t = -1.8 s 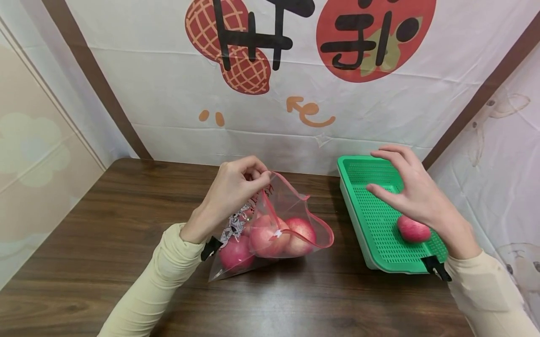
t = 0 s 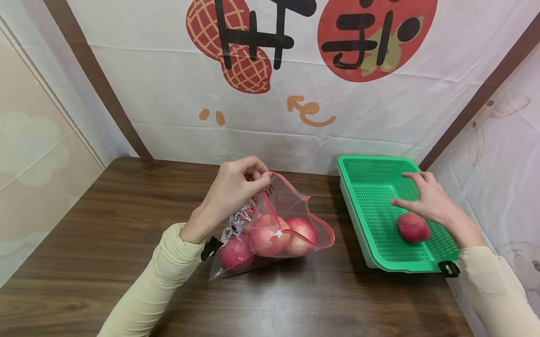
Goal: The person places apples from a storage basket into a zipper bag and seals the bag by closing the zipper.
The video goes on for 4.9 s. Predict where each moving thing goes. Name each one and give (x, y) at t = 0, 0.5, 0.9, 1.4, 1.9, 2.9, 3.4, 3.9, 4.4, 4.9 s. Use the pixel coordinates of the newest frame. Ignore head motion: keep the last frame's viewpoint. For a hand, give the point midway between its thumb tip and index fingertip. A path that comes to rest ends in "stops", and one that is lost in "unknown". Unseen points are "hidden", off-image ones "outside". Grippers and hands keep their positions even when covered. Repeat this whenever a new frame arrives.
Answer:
red apple: (413, 227) (413, 227) (413, 228) (411, 224) (411, 223) (412, 209) (409, 200) (399, 189) (380, 176) (361, 177)
right hand: (385, 187) (386, 198) (385, 214) (389, 225) (391, 225) (392, 210) (389, 201) (380, 189) (360, 177) (343, 176)

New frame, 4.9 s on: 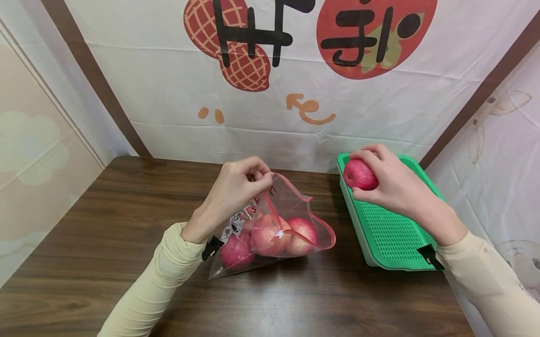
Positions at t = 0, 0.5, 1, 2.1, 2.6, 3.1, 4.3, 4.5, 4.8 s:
clear zipper bag of apples: (271, 229) (270, 229) (271, 230) (266, 231) (264, 228) (262, 224) stops
red apple: (360, 175) (343, 181) (325, 186) (288, 200) (270, 204) (264, 205) stops
right hand: (343, 175) (324, 182) (304, 188) (268, 202) (265, 197) (270, 203) (269, 222) stops

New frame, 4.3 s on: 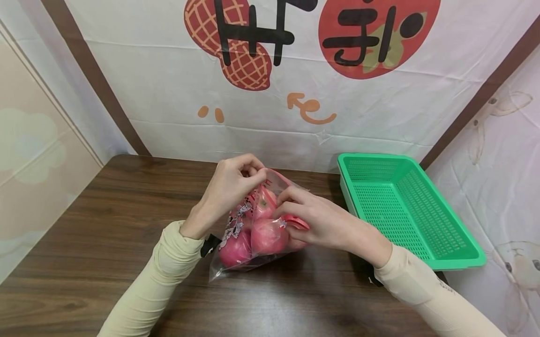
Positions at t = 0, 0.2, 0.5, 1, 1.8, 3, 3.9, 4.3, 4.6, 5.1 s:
left hand: (253, 174) (253, 174) (254, 174) (259, 175) (268, 209) (264, 225) (257, 226) (254, 225) (251, 224) (243, 222)
right hand: (271, 223) (270, 225) (272, 227) (273, 227) (276, 221) (272, 221) (271, 221) (272, 217) (275, 215) (277, 213)

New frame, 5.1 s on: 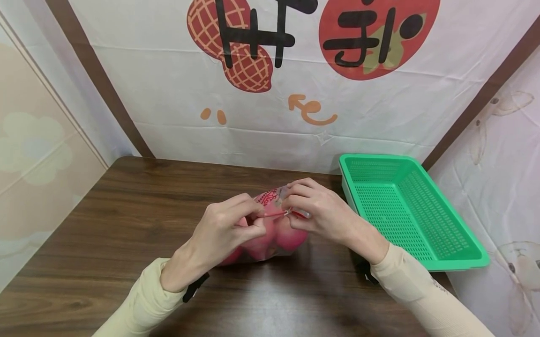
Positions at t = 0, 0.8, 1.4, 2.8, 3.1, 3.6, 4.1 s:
clear zipper bag of apples: (268, 228) (263, 232) (261, 232) (255, 232) (254, 234) (255, 235) (254, 227)
left hand: (245, 221) (236, 218) (244, 216) (225, 213) (218, 209) (202, 203) (183, 193)
right hand: (278, 213) (275, 213) (272, 210) (273, 206) (281, 205) (293, 205) (309, 192)

